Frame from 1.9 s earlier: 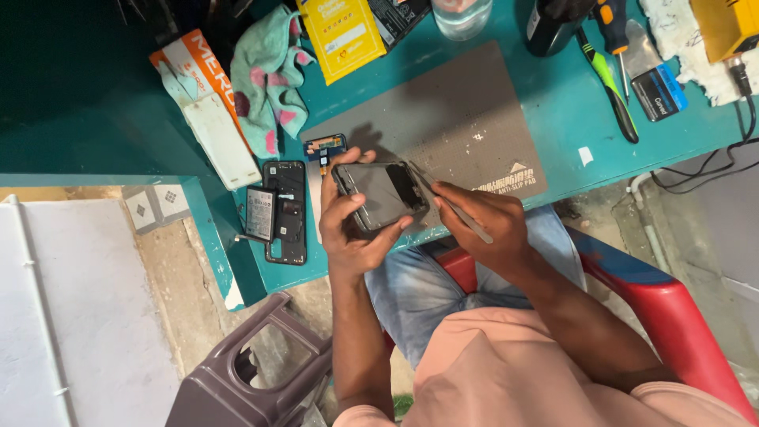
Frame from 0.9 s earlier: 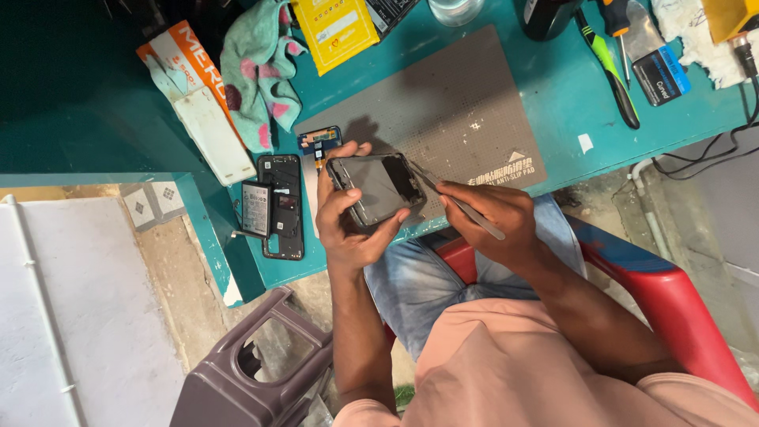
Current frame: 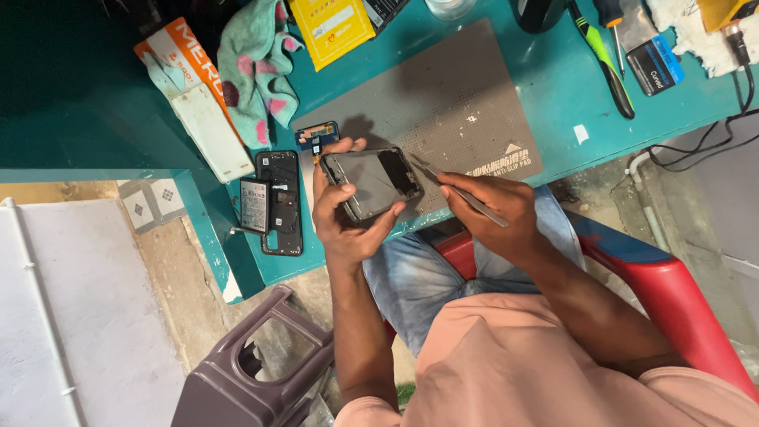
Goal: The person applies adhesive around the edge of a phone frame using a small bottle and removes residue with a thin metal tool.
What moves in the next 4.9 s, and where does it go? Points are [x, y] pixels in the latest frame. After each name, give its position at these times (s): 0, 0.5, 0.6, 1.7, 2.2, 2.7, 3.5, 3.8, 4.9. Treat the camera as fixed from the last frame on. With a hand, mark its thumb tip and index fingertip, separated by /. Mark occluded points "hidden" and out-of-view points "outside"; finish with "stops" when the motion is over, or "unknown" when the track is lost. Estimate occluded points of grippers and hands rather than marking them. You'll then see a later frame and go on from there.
metal tweezers: [460, 192] [457, 193] [456, 194] [444, 184] [454, 198] [458, 197] [449, 197] [449, 198] [444, 203]

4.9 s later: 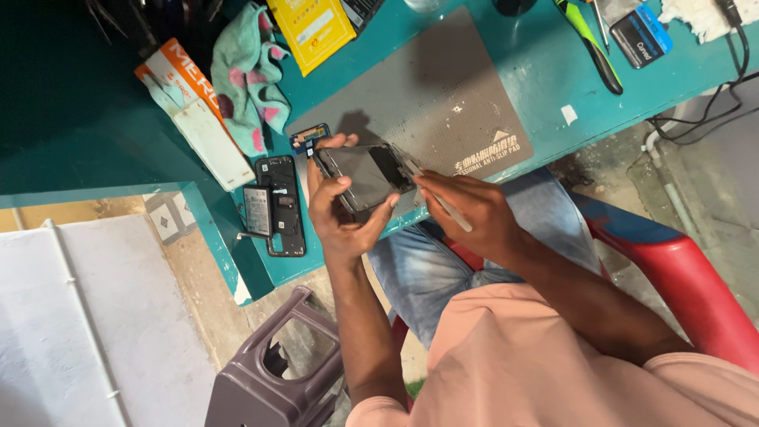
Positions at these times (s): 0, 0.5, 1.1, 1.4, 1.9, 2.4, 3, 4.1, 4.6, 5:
metal tweezers: [436, 196] [436, 182] [441, 182] [449, 179] [444, 181] [441, 181] [441, 182] [432, 166] [431, 161] [445, 155]
left hand: [402, 193]/[346, 172] [407, 194]/[353, 169] [404, 194]/[351, 172] [404, 195]/[348, 172] [403, 196]/[347, 173] [403, 197]/[347, 173] [403, 198]/[347, 173] [402, 198]/[346, 176] [404, 199]/[347, 175] [387, 202]/[314, 161]
right hand: [427, 194]/[420, 172] [429, 187]/[421, 166] [433, 188]/[425, 168] [438, 185]/[433, 166] [435, 188]/[430, 167] [433, 186]/[428, 166] [433, 188]/[428, 168] [419, 172]/[416, 154] [420, 166]/[417, 148] [428, 159]/[427, 137]

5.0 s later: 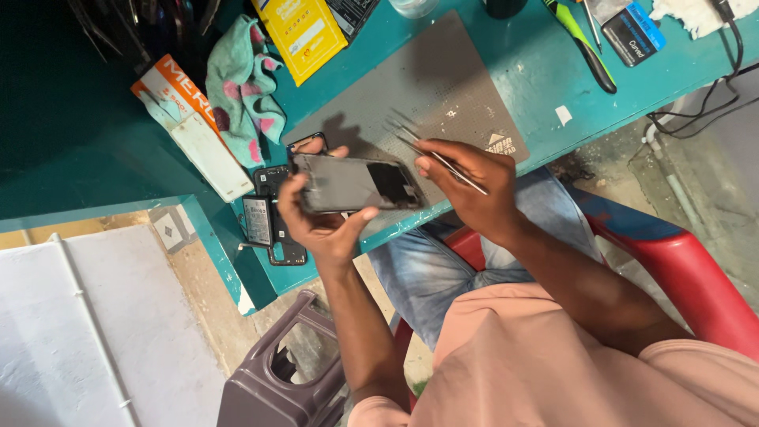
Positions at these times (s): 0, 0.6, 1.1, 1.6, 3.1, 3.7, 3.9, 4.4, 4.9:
black phone frame: [358, 184] [362, 159] [369, 158] [365, 161] [363, 190] stops
metal tweezers: [441, 160] [436, 204] [431, 200] [455, 197] [446, 160] [446, 162] [446, 160] [444, 154] [450, 154]
left hand: [385, 210]/[310, 173] [362, 161]/[307, 111] [412, 227]/[331, 109] [422, 217]/[339, 118] [428, 222]/[342, 181] [428, 223]/[341, 186] [427, 227]/[344, 178] [429, 219]/[346, 182] [425, 219]/[348, 189]
right hand: [424, 165]/[423, 143] [426, 212]/[416, 199] [414, 213]/[410, 185] [437, 205]/[428, 172] [426, 192]/[432, 176] [423, 190]/[428, 177] [423, 190]/[429, 176] stops

